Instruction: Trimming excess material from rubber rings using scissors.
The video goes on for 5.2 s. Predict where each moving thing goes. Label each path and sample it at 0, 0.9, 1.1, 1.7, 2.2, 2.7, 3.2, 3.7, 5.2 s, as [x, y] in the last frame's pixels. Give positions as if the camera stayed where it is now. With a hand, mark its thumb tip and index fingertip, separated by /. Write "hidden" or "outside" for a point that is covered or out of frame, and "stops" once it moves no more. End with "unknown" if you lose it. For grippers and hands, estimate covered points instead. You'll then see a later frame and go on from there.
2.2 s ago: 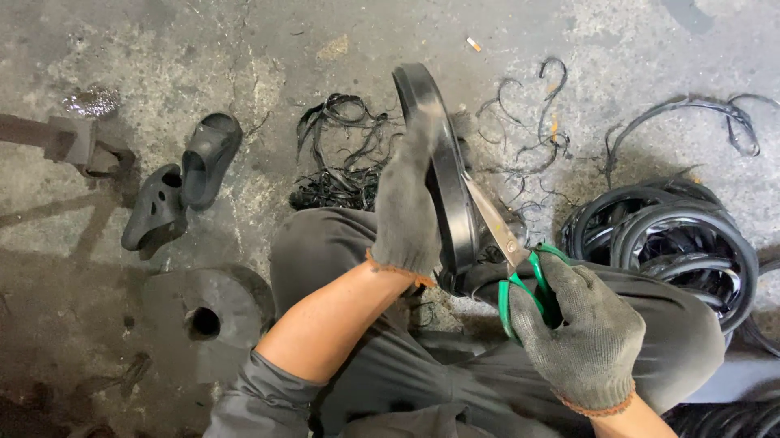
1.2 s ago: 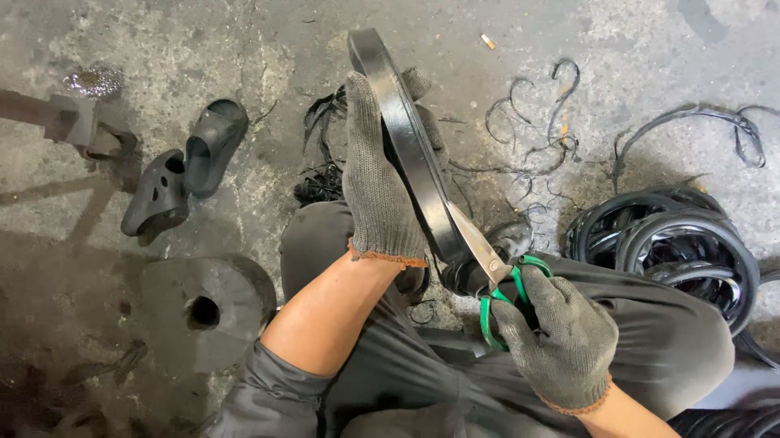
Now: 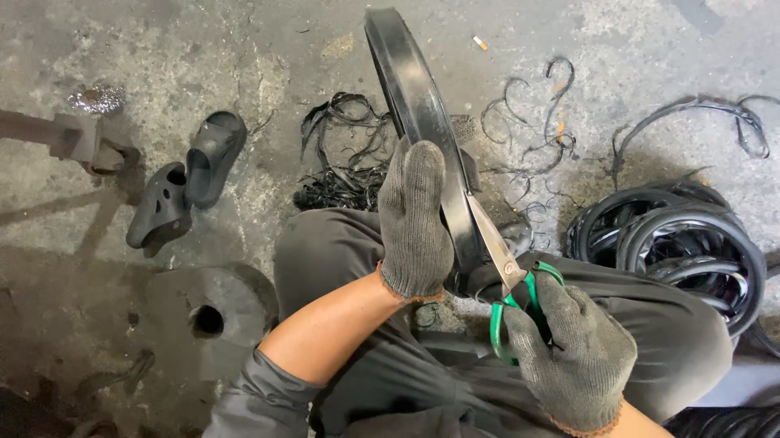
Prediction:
green-handled scissors: [509, 270] [622, 225] [577, 239] [500, 261] [487, 267] [489, 265] [502, 258] [563, 231] [484, 266]
smooth black rubber ring: [427, 144] [477, 187] [480, 191] [418, 142] [405, 141] [411, 144] [433, 146] [482, 171] [394, 142]
left hand: [434, 161]/[441, 150] [470, 144]/[507, 137] [496, 154]/[510, 150] [375, 107]/[424, 113] [360, 113]/[406, 112] [372, 118]/[423, 126] [414, 153]/[425, 130] [466, 139]/[505, 134] [343, 107]/[400, 113]
right hand: [509, 308]/[541, 274] [626, 249]/[602, 238] [580, 269]/[573, 247] [501, 297]/[519, 266] [488, 306]/[516, 270] [491, 303]/[520, 268] [499, 299]/[529, 265] [559, 262]/[579, 234] [486, 304]/[513, 266]

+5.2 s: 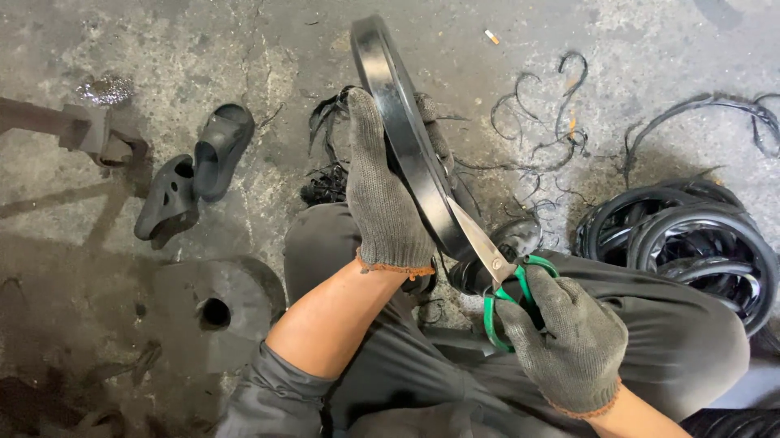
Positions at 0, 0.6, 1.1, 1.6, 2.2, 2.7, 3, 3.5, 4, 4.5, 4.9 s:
green-handled scissors: [498, 266] [502, 264] [534, 258] [496, 265] [514, 259] [496, 262] [494, 267] [495, 270] [502, 266] [513, 261] [520, 256]
smooth black rubber ring: [408, 139] [421, 147] [439, 157] [425, 158] [435, 156] [407, 145] [412, 158] [416, 161] [423, 156] [439, 153] [448, 159]
left hand: [357, 103]/[415, 109] [380, 115]/[433, 123] [406, 121]/[452, 115] [384, 117]/[431, 111] [396, 124]/[443, 116] [372, 113]/[404, 110] [362, 113]/[412, 114] [363, 112]/[420, 117] [380, 124]/[428, 131] [429, 156]/[432, 138] [447, 159]/[447, 150]
right hand: [500, 305]/[529, 268] [502, 303]/[533, 268] [530, 286]/[547, 253] [493, 303]/[527, 268] [507, 290]/[533, 259] [495, 299]/[527, 263] [493, 304]/[525, 268] [495, 306]/[530, 269] [499, 302]/[535, 269] [508, 301]/[547, 268] [514, 297]/[550, 261]

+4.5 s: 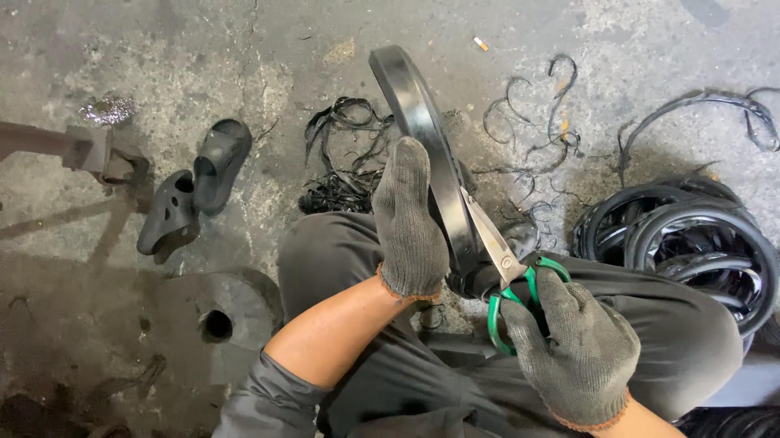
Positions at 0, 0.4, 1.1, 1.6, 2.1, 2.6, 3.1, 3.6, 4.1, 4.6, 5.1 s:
green-handled scissors: [508, 264] [514, 259] [543, 240] [497, 260] [480, 268] [486, 271] [488, 269] [485, 270] [491, 268] [525, 254] [487, 261]
smooth black rubber ring: [431, 161] [439, 166] [471, 177] [416, 158] [401, 159] [409, 165] [407, 165] [403, 166] [412, 165] [446, 170] [417, 168]
left hand: [421, 164]/[424, 145] [437, 166]/[438, 157] [435, 126]/[482, 121] [381, 118]/[422, 120] [337, 115]/[405, 126] [334, 115]/[412, 132] [357, 127]/[408, 127] [345, 120]/[407, 119] [363, 133]/[415, 133] [415, 155]/[474, 161] [374, 142]/[427, 149]
right hand: [505, 304]/[542, 271] [510, 300]/[544, 264] [543, 272]/[560, 243] [497, 294]/[522, 263] [482, 307]/[511, 272] [487, 306]/[520, 270] [489, 304]/[522, 269] [485, 305]/[523, 268] [488, 300]/[522, 266] [515, 285]/[545, 259] [482, 302]/[526, 260]

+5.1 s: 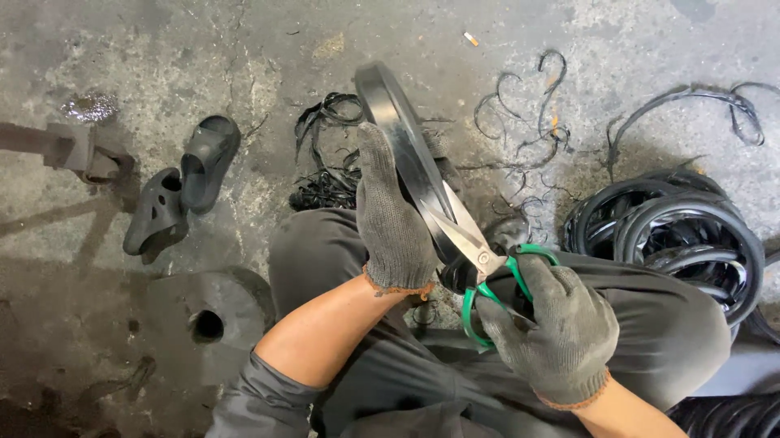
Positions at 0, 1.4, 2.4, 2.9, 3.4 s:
green-handled scissors: [484, 259] [504, 246] [539, 230] [674, 168] [713, 151]
smooth black rubber ring: [412, 165] [440, 167] [422, 155] [438, 139] [497, 147]
left hand: [367, 140]/[421, 146] [408, 129]/[444, 137] [374, 117]/[433, 119] [314, 112]/[383, 173] [302, 129]/[357, 142]
right hand: [480, 301]/[524, 257] [495, 282]/[533, 245] [535, 258]/[552, 234] [621, 172]/[621, 186] [691, 175]/[637, 152]

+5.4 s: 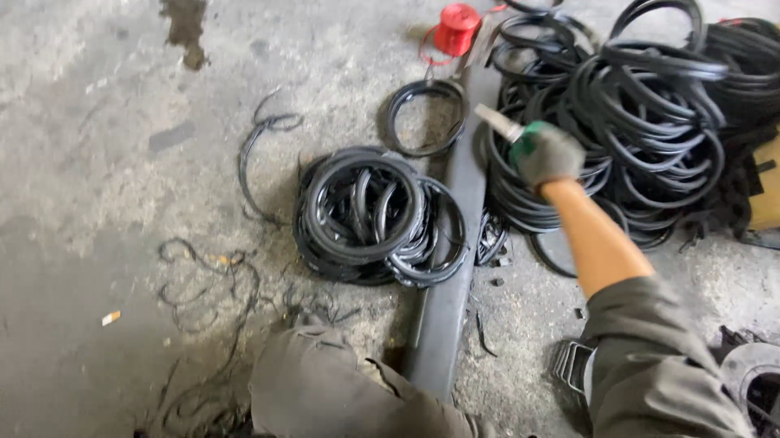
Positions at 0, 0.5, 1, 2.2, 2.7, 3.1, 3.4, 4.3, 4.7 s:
green-handled scissors: [514, 131] [377, 245] [364, 246] [327, 176] [256, 168] [214, 198] [198, 411] [298, 185] [352, 116]
black rubber ring with ragged edges: [363, 208] [363, 208] [372, 196] [244, 286] [147, 363] outside outside [276, 288] [311, 241]
right hand: [522, 143]/[536, 142] [383, 253]/[389, 235] [372, 253]/[378, 238] [330, 217]/[311, 201] [283, 205]/[267, 180] [195, 231]/[220, 229] outside/[201, 408] [309, 193]/[304, 216] [363, 113]/[355, 137]

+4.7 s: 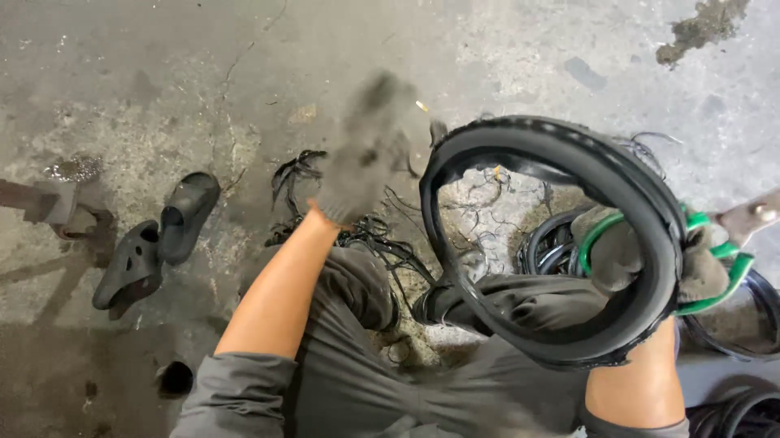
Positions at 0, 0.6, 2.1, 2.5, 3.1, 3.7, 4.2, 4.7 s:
green-handled scissors: [731, 231] [714, 206] [739, 236] [723, 289] [631, 195] [576, 198] [713, 177] [746, 216]
black rubber ring with ragged edges: [551, 241] [524, 215] [638, 178] [591, 214] [498, 207] [514, 233] [517, 203] [597, 139]
thin black rubber strip: hidden hidden hidden hidden hidden hidden [306, 149] [281, 219]
left hand: [411, 131]/[407, 122] [400, 139]/[410, 134] [333, 135]/[311, 135] [459, 146]/[466, 147] [446, 161]/[455, 142] [506, 200]/[500, 190] [237, 64]/[259, 88] [289, 195]/[272, 191]
right hand: [742, 240]/[706, 242] [659, 213]/[627, 212] [572, 126]/[556, 120] outside [554, 229]/[565, 203] [517, 234]/[529, 216] [649, 219]/[647, 227] [774, 202]/[702, 217]

